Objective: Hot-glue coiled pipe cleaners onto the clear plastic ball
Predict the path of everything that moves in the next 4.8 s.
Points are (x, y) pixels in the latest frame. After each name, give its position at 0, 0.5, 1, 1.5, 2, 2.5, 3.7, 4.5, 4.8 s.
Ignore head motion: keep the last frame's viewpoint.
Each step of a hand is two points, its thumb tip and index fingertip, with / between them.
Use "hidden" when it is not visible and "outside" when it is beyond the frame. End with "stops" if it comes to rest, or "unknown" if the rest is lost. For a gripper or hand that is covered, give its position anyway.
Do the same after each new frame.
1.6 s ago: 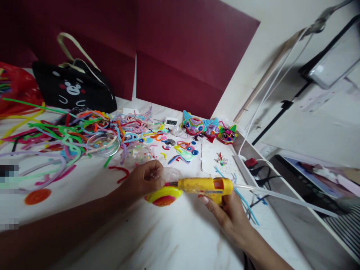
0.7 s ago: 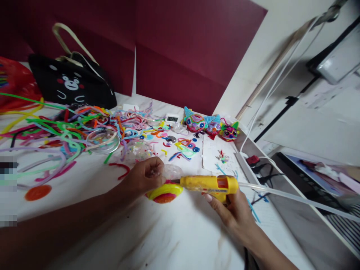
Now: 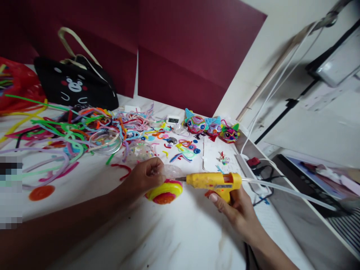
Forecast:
yellow hot glue gun: (214, 184) (199, 200) (185, 209) (182, 213) stops
clear plastic ball with yellow, orange and pink coils: (166, 185) (161, 174) (161, 177) (162, 188) (165, 187) (165, 191) (172, 183) (164, 174) (163, 175)
left hand: (165, 178)/(156, 175) (160, 166)/(151, 165) (162, 168)/(157, 166) (164, 180)/(158, 176) (162, 185)/(159, 179) (166, 181)/(160, 177) (173, 170)/(166, 175) (163, 158)/(163, 158) (162, 157)/(161, 159)
right hand: (210, 194)/(212, 188) (201, 214)/(202, 206) (187, 221)/(190, 216) (180, 188)/(184, 171) (164, 189)/(176, 177) (177, 196)/(174, 178) (197, 168)/(192, 165) (180, 142)/(181, 147) (160, 138)/(161, 134)

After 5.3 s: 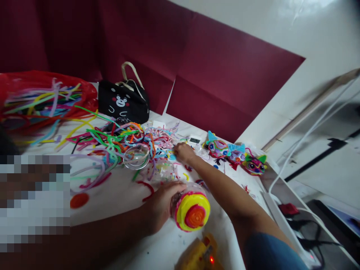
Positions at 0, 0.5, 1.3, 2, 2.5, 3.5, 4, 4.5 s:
clear plastic ball with yellow, orange and pink coils: (190, 208) (190, 205) (189, 205) (187, 205) (188, 201) (190, 192) (188, 195) (187, 190)
light blue pipe cleaner: hidden hidden hidden (176, 144) (196, 153) (207, 157) (205, 163) (207, 164)
right hand: (170, 152)/(171, 148) (189, 147)/(188, 145) (157, 153)/(153, 151) (182, 142)/(182, 140) (207, 150)/(205, 150) (231, 155)/(232, 158) (224, 164)/(223, 167) (227, 162)/(225, 165)

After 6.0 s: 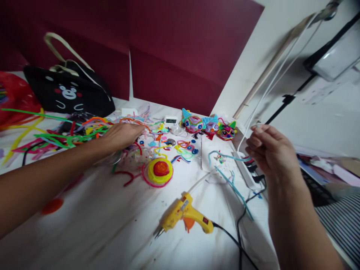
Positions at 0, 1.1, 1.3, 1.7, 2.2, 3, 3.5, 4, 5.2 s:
yellow hot glue gun: (182, 211) (182, 211) (182, 211) (182, 211) (182, 211) (182, 211) (182, 211) (183, 211) (213, 172)
clear plastic ball with yellow, orange and pink coils: (158, 170) (161, 170) (161, 170) (170, 159) (182, 165) (185, 191) (173, 175) (168, 171) (165, 169)
light blue pipe cleaner: (225, 156) hidden hidden (221, 205) stops
right hand: (252, 129)/(256, 131) (205, 192)/(202, 191) (205, 192)/(202, 191) (202, 182)/(198, 177) (198, 172)/(195, 174) (195, 176)/(188, 177) (205, 184)/(203, 183) (199, 224)/(198, 221) (206, 188)/(213, 182)

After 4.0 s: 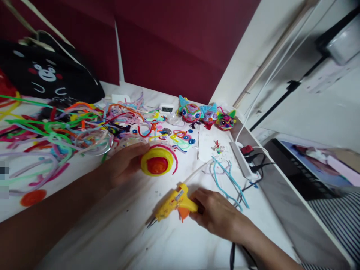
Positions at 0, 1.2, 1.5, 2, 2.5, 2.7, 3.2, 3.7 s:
yellow hot glue gun: (177, 201) (207, 161) (202, 172) (200, 174) (196, 180) (194, 181) (192, 183) (195, 182)
clear plastic ball with yellow, orange and pink coils: (158, 160) (153, 158) (151, 157) (151, 160) (154, 164) stops
right hand: (193, 214)/(192, 210) (200, 178)/(208, 171) (195, 183)/(203, 176) (197, 186)/(199, 178) (196, 191)/(194, 179) (194, 192)/(191, 180) (193, 191)/(191, 179) (197, 191)/(193, 179)

